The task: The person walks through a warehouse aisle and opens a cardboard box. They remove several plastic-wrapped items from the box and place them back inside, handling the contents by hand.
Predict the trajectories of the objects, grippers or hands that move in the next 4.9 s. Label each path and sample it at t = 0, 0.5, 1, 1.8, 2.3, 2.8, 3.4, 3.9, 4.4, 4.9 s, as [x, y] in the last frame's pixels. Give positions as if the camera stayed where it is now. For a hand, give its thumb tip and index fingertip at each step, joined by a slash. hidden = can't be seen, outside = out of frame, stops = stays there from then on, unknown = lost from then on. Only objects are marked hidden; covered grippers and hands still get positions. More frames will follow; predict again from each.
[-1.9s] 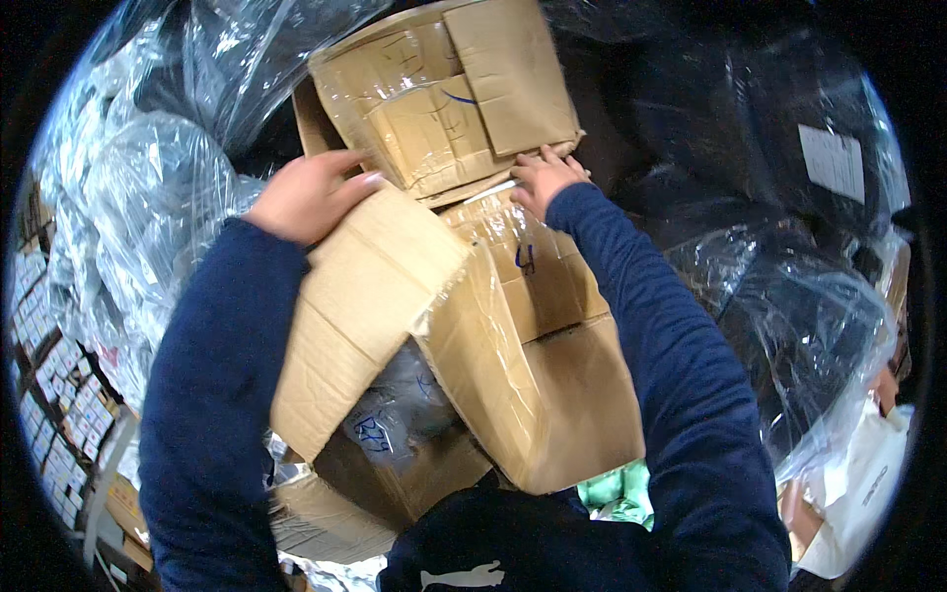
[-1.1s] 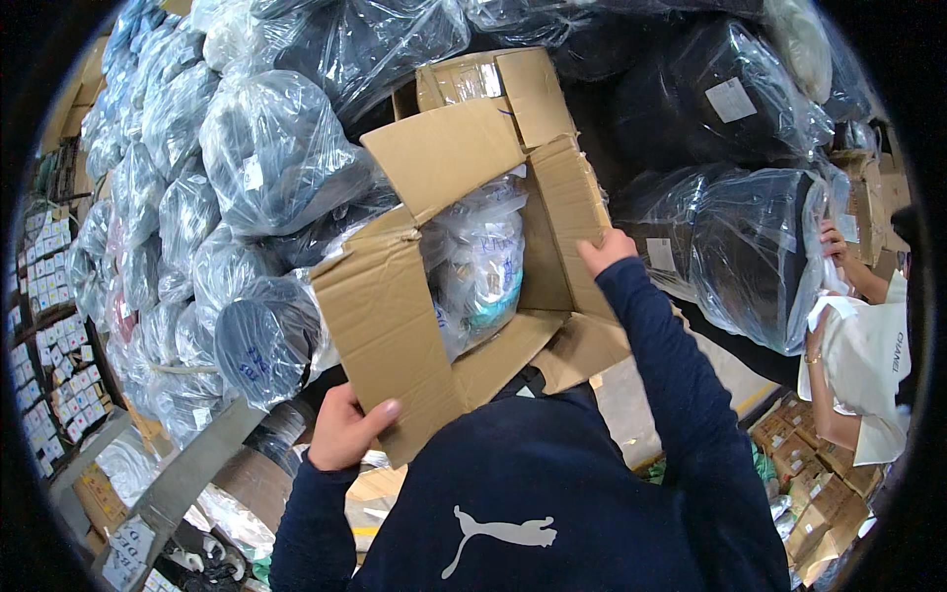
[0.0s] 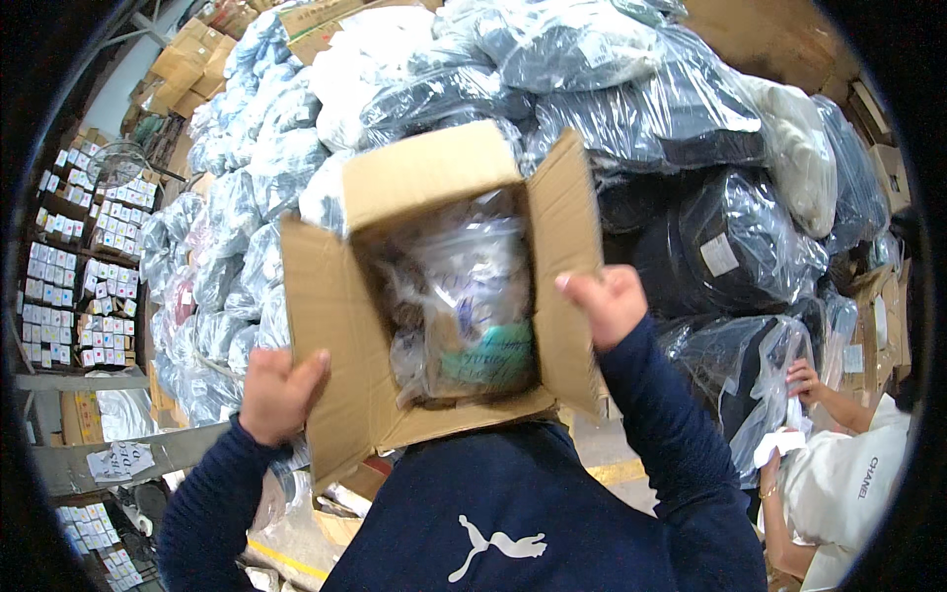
open cardboard box: [451, 303] [492, 222] [511, 244] [521, 252] [529, 262] stops
large clear zip bag of packets: [473, 308] [473, 308] [473, 308] [473, 308] [530, 242] [521, 231] [516, 254] [545, 258] [540, 268] [541, 254]
left hand: [321, 362]/[316, 372] [390, 233]/[380, 251] [421, 281]/[417, 300] [437, 261]/[413, 237] [470, 327]/[447, 283] [469, 319]/[444, 275] [516, 218]/[511, 233] [543, 287]/[532, 302] [538, 280]/[534, 292] [518, 268]/[516, 260]
right hand: [559, 278]/[579, 304] [591, 184]/[592, 200] [603, 240]/[609, 248] [568, 192]/[572, 188] [554, 219]/[559, 204] [569, 244]/[577, 239] [546, 218]/[540, 213] [551, 289]/[550, 285] [571, 292]/[576, 286] [558, 272]/[558, 267]

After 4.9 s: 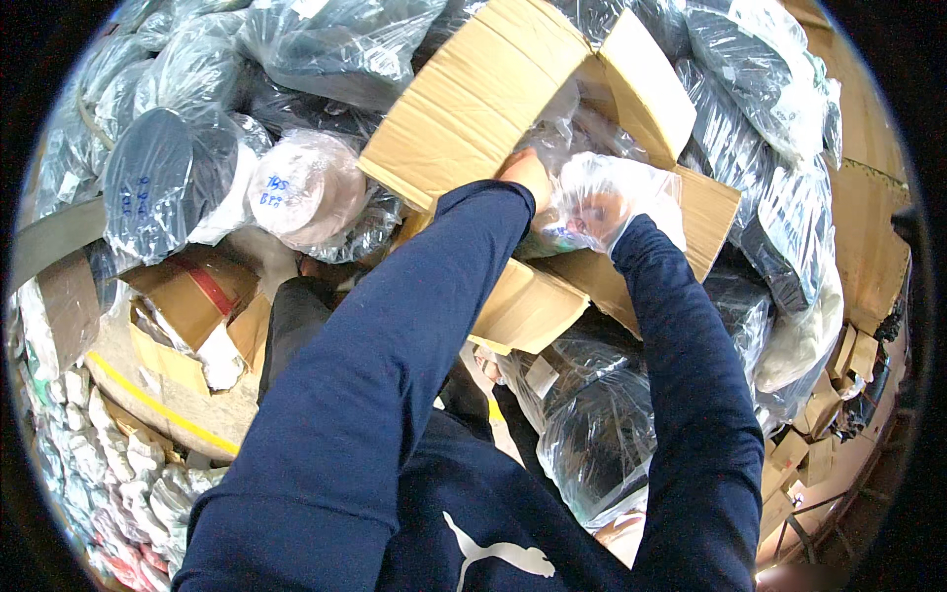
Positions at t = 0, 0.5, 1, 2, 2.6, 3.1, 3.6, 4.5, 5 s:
large clear zip bag of packets: [599, 204] [585, 210] [594, 217] [610, 277] [632, 193] [656, 204] [633, 198] stops
small zip bag marked EW75: hidden hidden hidden hidden hidden hidden [498, 511] [131, 327] [110, 218]
left hand: [538, 177]/[535, 163] [519, 170]/[528, 173] [558, 180]/[558, 169] [644, 237]/[624, 234] [648, 140]/[637, 138] [416, 208]/[425, 225] [435, 566]/[571, 434] [63, 310]/[88, 282] [83, 268]/[114, 207]
right hand: [568, 215]/[569, 207] [579, 231]/[585, 230] [591, 254]/[600, 233] [570, 289]/[578, 286] [639, 217]/[643, 213] [740, 291]/[738, 293] [734, 540]/[779, 504] [180, 335]/[175, 235] [146, 285]/[172, 217]

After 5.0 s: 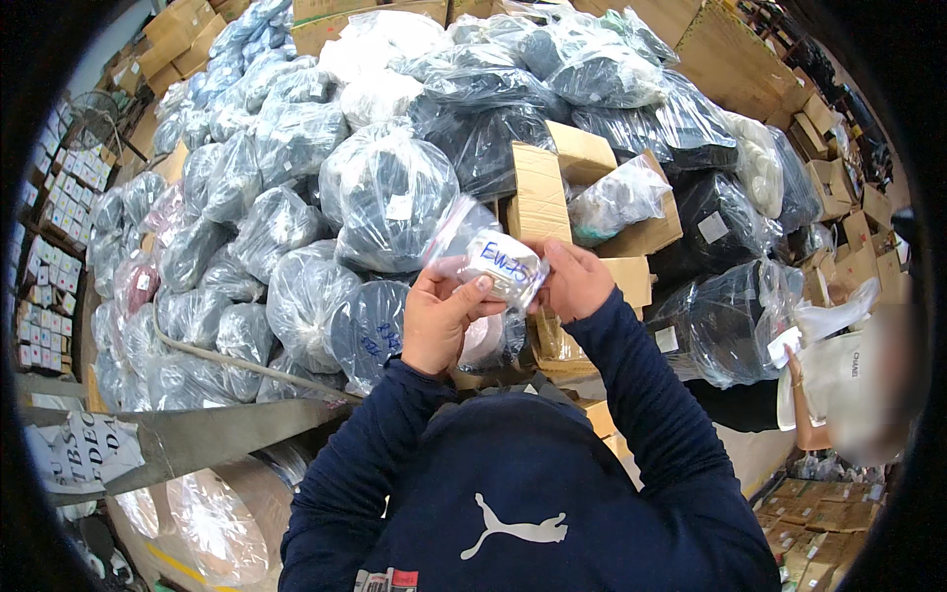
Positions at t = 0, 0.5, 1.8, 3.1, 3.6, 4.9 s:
large clear zip bag of packets: [614, 201] [614, 201] [621, 201] [606, 205] [596, 220] [679, 200]
small zip bag marked EW75: [488, 258] [541, 252] [576, 340] hidden hidden hidden
whitish plastic bag with blue writing: hidden hidden [634, 193] [609, 318] [608, 321] [609, 313]
left hand: [482, 278]/[481, 259] [534, 261]/[532, 241] [582, 323]/[573, 326] [623, 358]/[620, 339] [628, 357]/[622, 342] [624, 347]/[618, 337]
right hand: [541, 249]/[518, 250] [573, 268]/[563, 259] [654, 186]/[657, 183] [624, 205]/[619, 206] [605, 216]/[602, 213] [717, 149]/[712, 153]

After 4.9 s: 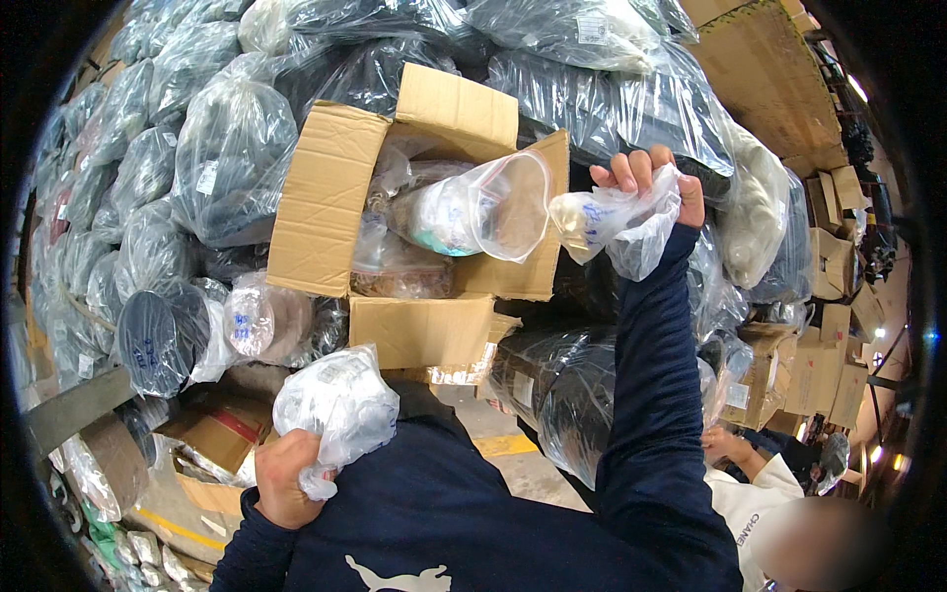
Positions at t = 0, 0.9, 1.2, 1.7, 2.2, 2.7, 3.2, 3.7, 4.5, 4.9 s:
small zip bag marked EW75: hidden hidden [437, 340] [532, 203] [502, 185] [411, 198] hidden hidden hidden hidden
whitish plastic bag with blue writing: [334, 411] [346, 394] [526, 258] [598, 199] [574, 165] [499, 197] [503, 204] [493, 197] [473, 195] [475, 191]
thin plastic bag of gold-coloured parts: [610, 222] [601, 289] [556, 287] hidden hidden hidden hidden hidden [491, 346] [404, 282]
left hand: [332, 467]/[324, 454] [325, 437]/[326, 421] [436, 274]/[479, 249] [588, 152]/[582, 147] [530, 123]/[527, 118] [446, 163]/[446, 148] [485, 180]/[468, 187] [491, 166]/[484, 166] [453, 158]/[449, 154] [450, 152]/[448, 150]
right hand: [682, 181]/[669, 184] [626, 228]/[611, 200] [546, 242]/[573, 233] [533, 217]/[537, 214] unknown

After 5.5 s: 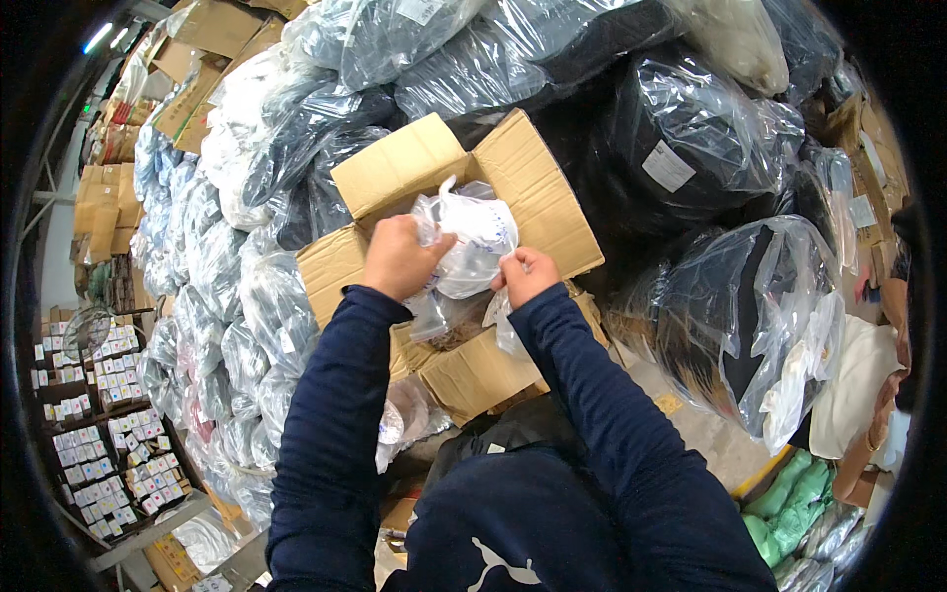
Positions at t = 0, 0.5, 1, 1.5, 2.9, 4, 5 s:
large clear zip bag of packets: [471, 259] [479, 261] [482, 257] [477, 253] [443, 257] [429, 302] [429, 302]
whitish plastic bag with blue writing: [466, 229] [483, 228] [488, 238] [483, 238] hidden hidden hidden
thin plastic bag of gold-coloured parts: [506, 326] [523, 320] [528, 326] [520, 325] [524, 327] [353, 431] [352, 403]
left hand: [451, 238]/[429, 243] [489, 230]/[471, 200] [460, 233]/[456, 219] [459, 238]/[444, 233] [405, 229]/[472, 223] [266, 430]/[278, 407] [318, 439]/[333, 418]
right hand: [497, 261]/[492, 273] [509, 254]/[506, 267] [511, 261]/[507, 270] [511, 262]/[507, 272] [488, 133]/[476, 204] [446, 470]/[440, 414] [403, 382]/[388, 375]

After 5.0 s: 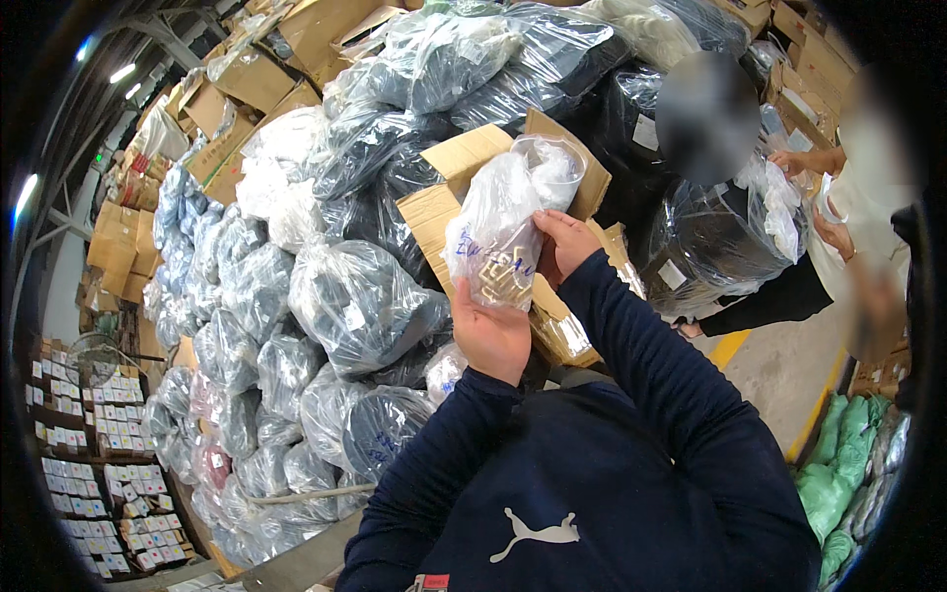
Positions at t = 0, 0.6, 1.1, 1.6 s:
thin plastic bag of gold-coloured parts: [496, 237] [531, 228] [556, 289] [558, 303]
left hand: [459, 279]/[478, 251] [469, 279]/[494, 257] [495, 325]/[504, 313] [543, 315]/[542, 326]
right hand: [537, 214]/[522, 216] [571, 194]/[559, 194] [614, 266]/[616, 260] [547, 344]/[559, 341]

